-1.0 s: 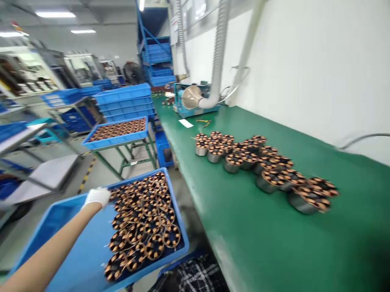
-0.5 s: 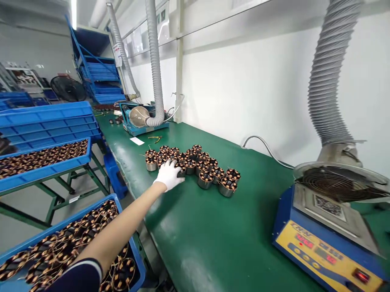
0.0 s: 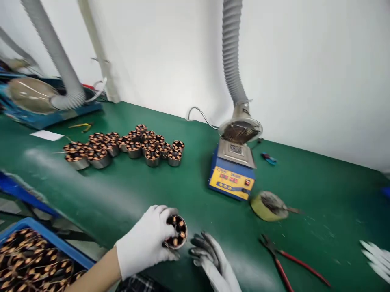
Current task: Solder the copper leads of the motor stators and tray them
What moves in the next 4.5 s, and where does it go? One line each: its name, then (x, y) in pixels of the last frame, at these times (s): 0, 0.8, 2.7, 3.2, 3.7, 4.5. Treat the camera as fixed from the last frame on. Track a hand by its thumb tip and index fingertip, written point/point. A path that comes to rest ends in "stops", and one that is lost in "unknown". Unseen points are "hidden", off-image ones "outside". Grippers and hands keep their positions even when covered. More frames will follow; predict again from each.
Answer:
copper-wound motor stator: (174, 232) (201, 277) (214, 284) (213, 288) (203, 283) (197, 269)
left hand: (175, 260)/(174, 235) (214, 281)/(209, 266) outside/(208, 237) (220, 268)/(217, 257) (207, 239)/(203, 236) (201, 235)/(199, 234)

